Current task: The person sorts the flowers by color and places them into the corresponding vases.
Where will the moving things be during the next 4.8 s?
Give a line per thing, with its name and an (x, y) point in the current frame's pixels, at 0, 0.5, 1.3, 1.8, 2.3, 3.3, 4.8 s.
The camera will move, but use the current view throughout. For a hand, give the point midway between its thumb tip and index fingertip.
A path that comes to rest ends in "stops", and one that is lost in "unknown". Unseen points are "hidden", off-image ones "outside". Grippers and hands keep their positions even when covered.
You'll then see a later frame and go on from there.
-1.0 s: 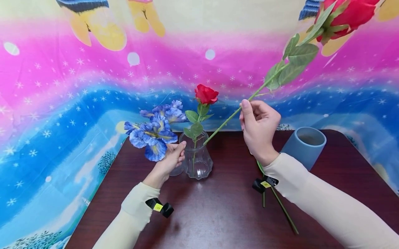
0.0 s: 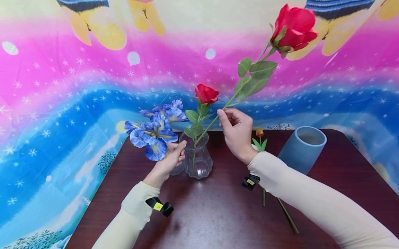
large long-stemmed red rose: (252, 76) (238, 84) (223, 95) (217, 99) (215, 103) (219, 111) (219, 110)
right hand: (220, 114) (212, 120) (203, 131) (200, 135) (200, 139) (202, 141) (209, 146)

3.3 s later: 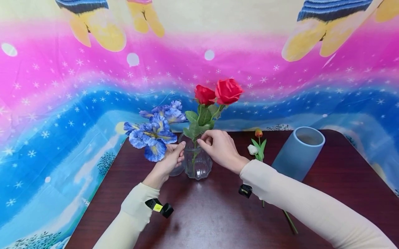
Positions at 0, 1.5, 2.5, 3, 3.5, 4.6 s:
left hand: (185, 150) (185, 150) (185, 150) (185, 151) (186, 153) (198, 160)
right hand: (201, 142) (209, 147) (220, 153) (224, 154) (229, 155) (238, 152)

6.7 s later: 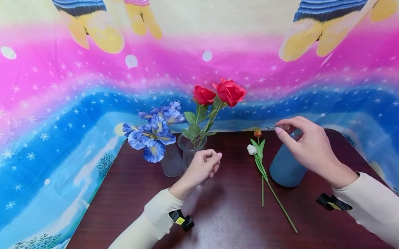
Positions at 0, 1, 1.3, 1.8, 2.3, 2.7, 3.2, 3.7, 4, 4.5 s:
left hand: (222, 160) (230, 161) (230, 163) (233, 165) (237, 168) (241, 170) (252, 175) (263, 181) (270, 186) (272, 188)
right hand: (278, 129) (305, 125) (309, 125) (313, 127) (313, 130) (314, 134) (315, 129) stops

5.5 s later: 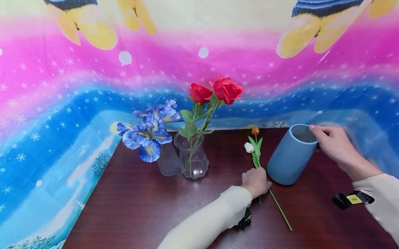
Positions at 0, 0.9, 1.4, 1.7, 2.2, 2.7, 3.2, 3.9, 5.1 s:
white tulip: (264, 178) (265, 177) (265, 176) (264, 175) (263, 170) (264, 162) (265, 152) (266, 139) (279, 90)
left hand: (271, 185) (270, 187) (269, 186) (267, 185) (267, 182) (270, 172) (273, 163) (275, 149) (293, 107)

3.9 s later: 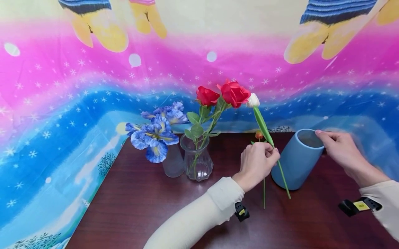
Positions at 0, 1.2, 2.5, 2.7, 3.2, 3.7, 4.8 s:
white tulip: (272, 142) (286, 94) (302, 115) stops
left hand: (281, 153) (300, 111) (311, 130) (311, 134) (310, 138) (305, 131) (261, 155)

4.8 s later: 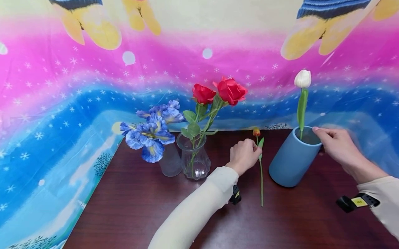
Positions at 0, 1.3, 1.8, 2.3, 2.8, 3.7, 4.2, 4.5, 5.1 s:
orange-yellow tulip: (261, 163) (259, 163) (256, 168) (255, 163) (261, 159) (261, 144) (258, 130) (258, 121) (262, 105)
left hand: (258, 152) (264, 169) (263, 170) (259, 170) (262, 169) (268, 157) (267, 144) (268, 137) (273, 124)

